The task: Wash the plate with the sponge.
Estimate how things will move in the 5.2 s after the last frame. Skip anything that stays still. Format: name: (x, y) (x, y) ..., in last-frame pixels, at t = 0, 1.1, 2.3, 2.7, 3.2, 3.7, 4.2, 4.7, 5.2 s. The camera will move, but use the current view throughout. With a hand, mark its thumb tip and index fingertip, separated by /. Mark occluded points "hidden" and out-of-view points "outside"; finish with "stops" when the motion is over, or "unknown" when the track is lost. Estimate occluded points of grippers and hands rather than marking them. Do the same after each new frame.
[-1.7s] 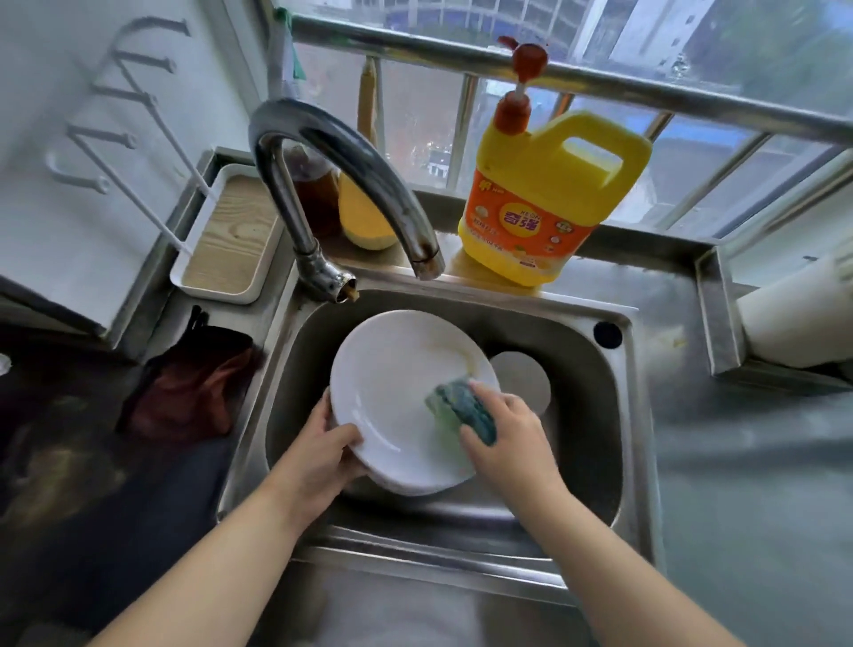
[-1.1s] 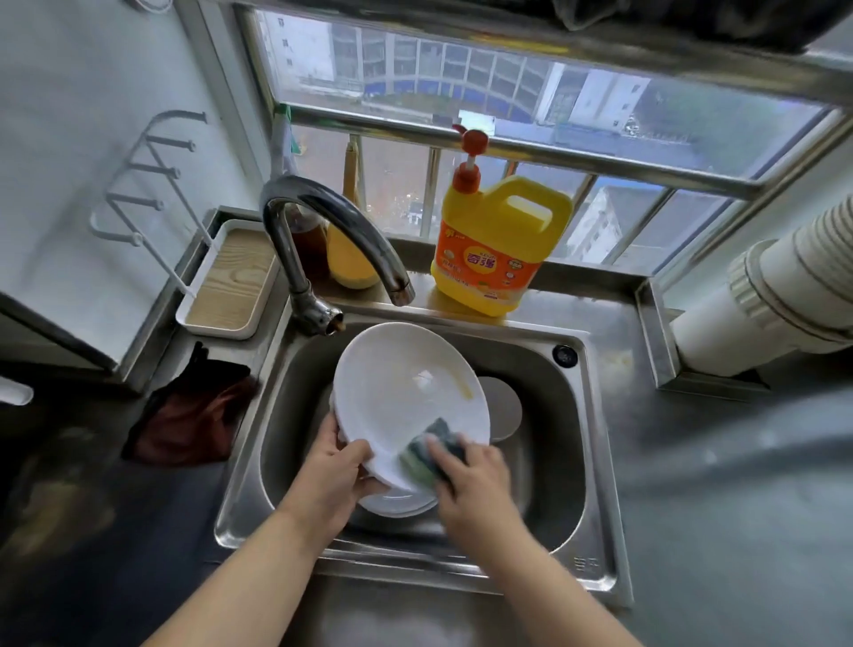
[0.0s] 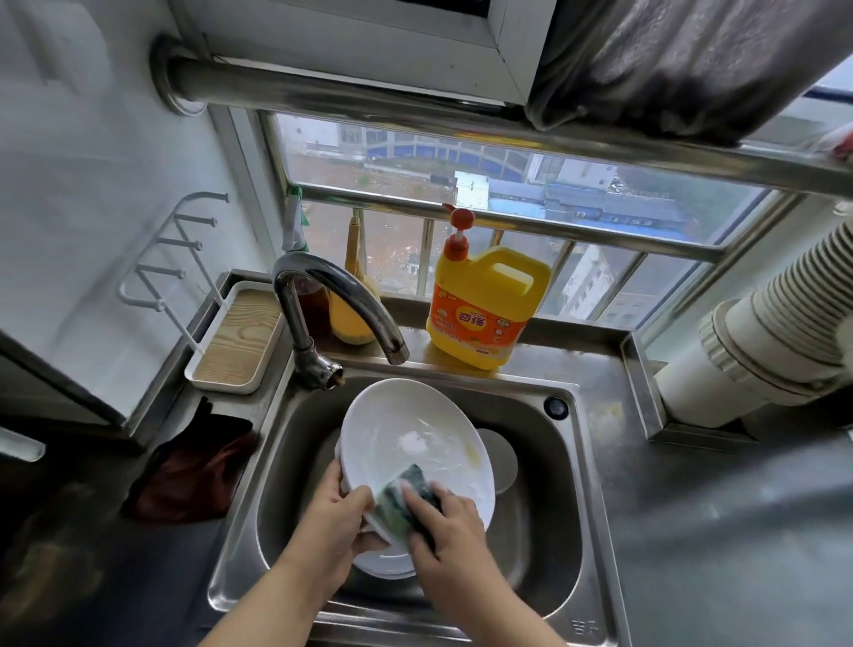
white round plate: (416, 460) (405, 485) (411, 469) (402, 468) (404, 472) (402, 469) (413, 462) (406, 458) (412, 473)
green sponge: (405, 502) (435, 513) (410, 504) (434, 501) (460, 492) (463, 489) (413, 512) (400, 497) (388, 495)
left hand: (377, 502)/(380, 449) (341, 477)/(358, 460) (385, 501)/(386, 454) (366, 477)/(366, 442) (356, 486)/(368, 451) (344, 480)/(364, 449) (388, 494)/(388, 448) (376, 496)/(381, 447) (371, 506)/(384, 462)
right hand: (412, 536)/(395, 482) (410, 583)/(422, 507) (412, 571)/(403, 497) (445, 564)/(435, 501) (467, 569)/(456, 494) (468, 546)/(462, 481) (395, 528)/(412, 473) (408, 515)/(400, 466) (393, 509)/(388, 459)

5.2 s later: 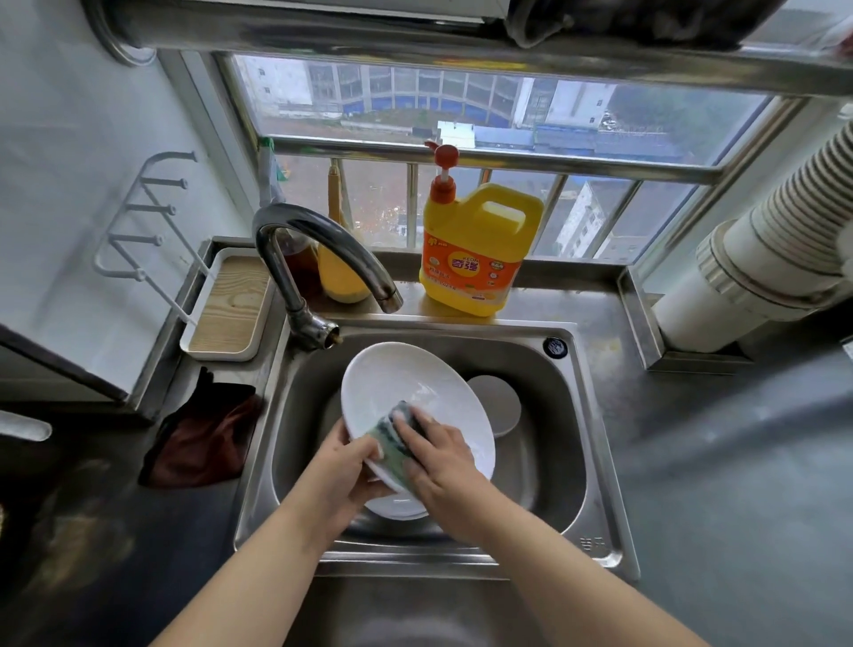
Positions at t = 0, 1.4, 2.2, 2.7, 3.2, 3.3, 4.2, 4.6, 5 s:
white round plate: (417, 419) (399, 416) (409, 403) (408, 413) (406, 412) (410, 412) (401, 406) (404, 421) (425, 411)
green sponge: (396, 442) (446, 455) (462, 432) (461, 427) (457, 425) (463, 424) (439, 444) (455, 453) (429, 451)
left hand: (380, 453)/(389, 411) (347, 408)/(359, 390) (380, 426)/(384, 398) (375, 435)/(384, 406) (373, 437)/(381, 406) (377, 435)/(386, 406) (362, 424)/(365, 380) (348, 403)/(362, 394) (406, 442)/(408, 406)
right hand: (402, 454)/(393, 408) (426, 487)/(432, 424) (460, 442)/(458, 404) (463, 438)/(457, 401) (460, 437)/(453, 401) (464, 432)/(459, 397) (443, 456)/(432, 419) (456, 509)/(445, 442) (403, 481)/(417, 426)

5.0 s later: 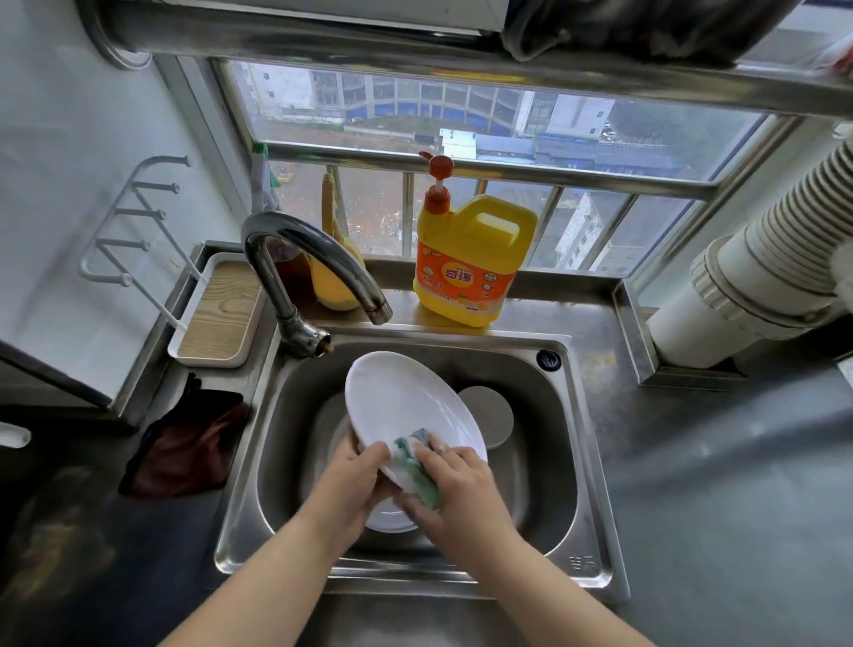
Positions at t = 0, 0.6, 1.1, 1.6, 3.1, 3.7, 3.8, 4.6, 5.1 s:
white round plate: (414, 424) (400, 417) (409, 432) (402, 429) (403, 435) (408, 435) (414, 432) (412, 434) (392, 424)
green sponge: (417, 466) (403, 456) (398, 437) (397, 440) (428, 455) (455, 418) (416, 424) (439, 368) (455, 392)
left hand: (394, 455)/(397, 418) (360, 453)/(372, 412) (366, 461)/(378, 423) (359, 463)/(373, 420) (362, 458)/(370, 408) (368, 451)/(378, 412) (375, 450)/(384, 410) (371, 463)/(380, 410) (357, 456)/(352, 400)
right hand: (389, 496)/(406, 438) (411, 477)/(393, 430) (408, 463)/(394, 416) (407, 464)/(394, 418) (428, 472)/(425, 427) (456, 430)/(452, 391) (417, 440)/(414, 395) (442, 390)/(439, 348) (459, 412)/(456, 373)

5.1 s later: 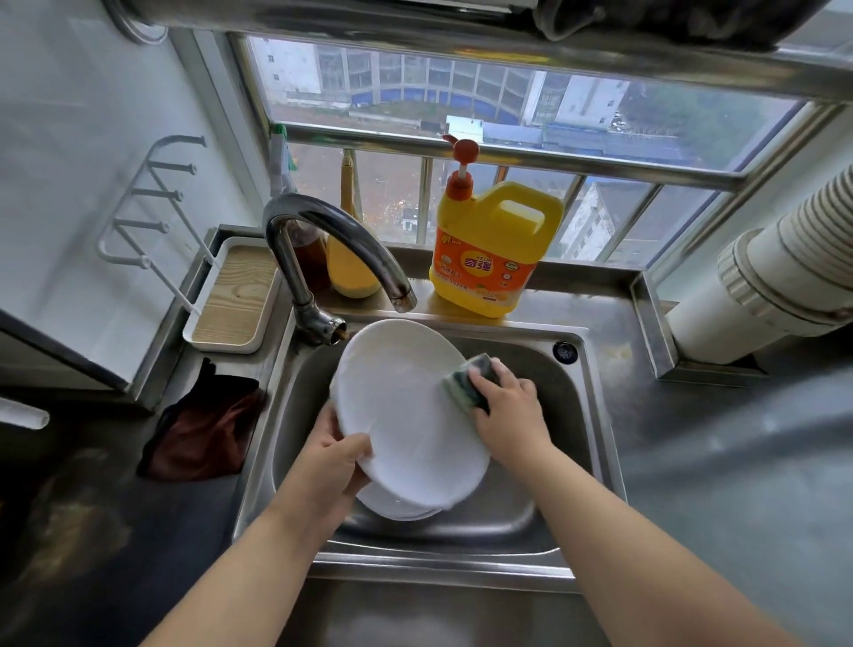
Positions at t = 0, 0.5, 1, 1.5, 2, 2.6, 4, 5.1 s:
white round plate: (412, 414) (383, 390) (419, 417) (455, 424) (449, 426) (457, 436) (441, 429) (445, 419)
green sponge: (472, 383) (472, 438) (492, 497) (478, 480) (486, 444) (495, 363) (482, 346) (521, 353)
left hand: (376, 445)/(372, 388) (350, 425)/(341, 380) (351, 426)/(372, 409) (436, 492)/(423, 438) (425, 408)/(427, 430) (417, 396)/(438, 396) (403, 390)/(424, 388) (405, 419)/(410, 399)
right hand: (476, 403)/(473, 364) (465, 467)/(467, 412) (493, 508)/(470, 432) (482, 485)/(477, 446) (495, 459)/(478, 380) (488, 374)/(502, 333) (471, 355)/(489, 317) (504, 368)/(516, 324)

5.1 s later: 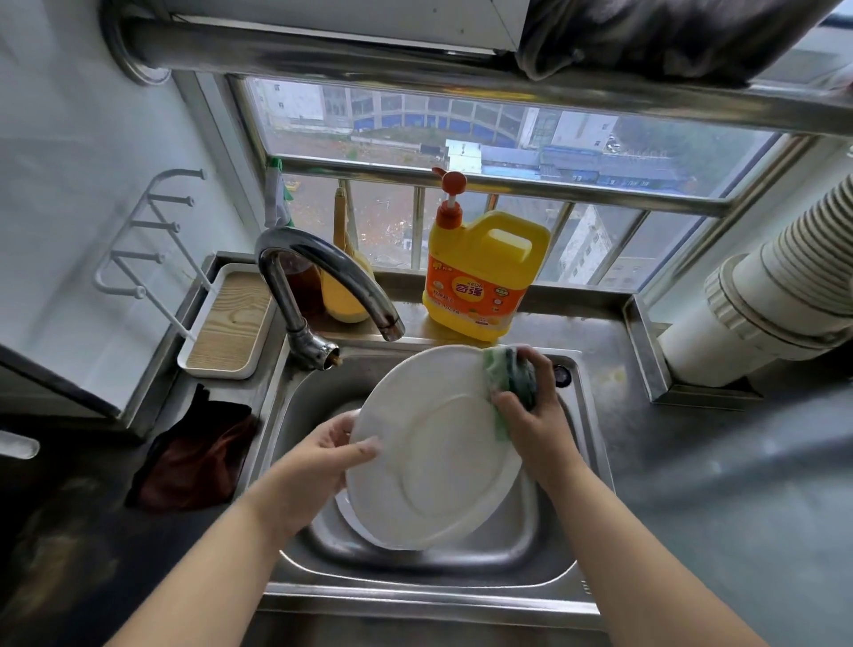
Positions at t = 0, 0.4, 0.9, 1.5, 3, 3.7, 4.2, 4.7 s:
white round plate: (435, 447) (428, 461) (421, 457) (418, 451) (427, 452) (442, 471) (439, 473) (427, 456)
green sponge: (510, 379) (432, 386) (420, 380) (467, 372) (474, 358) (522, 389) (490, 373) (485, 376)
left hand: (392, 449)/(399, 427) (405, 409)/(424, 417) (396, 401)/(415, 411) (382, 405)/(400, 419) (385, 401)/(405, 413) (409, 437)/(415, 431) (396, 416)/(416, 437) (387, 406)/(401, 432)
right hand: (494, 394)/(505, 350) (413, 410)/(430, 360) (407, 402)/(420, 358) (452, 379)/(471, 347) (459, 367)/(478, 342) (499, 398)/(521, 361) (479, 378)/(501, 351) (477, 382)/(496, 359)

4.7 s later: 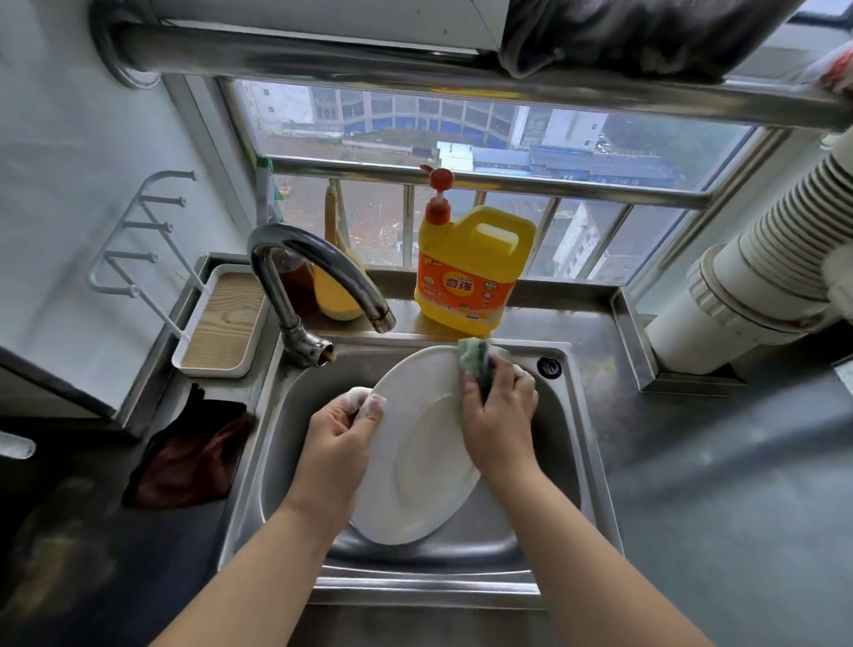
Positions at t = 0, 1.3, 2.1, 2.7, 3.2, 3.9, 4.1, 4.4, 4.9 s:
white round plate: (420, 444) (420, 418) (412, 440) (402, 440) (419, 408) (413, 434) (417, 429) (401, 425) (407, 424)
green sponge: (476, 367) (512, 387) (463, 355) (419, 366) (501, 417) (445, 357) (480, 367) (412, 429) (407, 399)
left hand: (380, 396)/(393, 421) (368, 449)/(369, 421) (378, 395)/(384, 422) (376, 391)/(376, 420) (362, 400)/(361, 416) (372, 391)/(393, 404) (357, 383)/(381, 397) (347, 377)/(369, 382) (351, 390)/(373, 389)
right hand: (468, 373)/(486, 350) (489, 395)/(519, 362) (448, 359)/(468, 339) (404, 375)/(425, 341) (489, 400)/(512, 393) (430, 368)/(451, 331) (469, 370)/(489, 343) (404, 462)/(403, 417) (393, 423)/(399, 374)

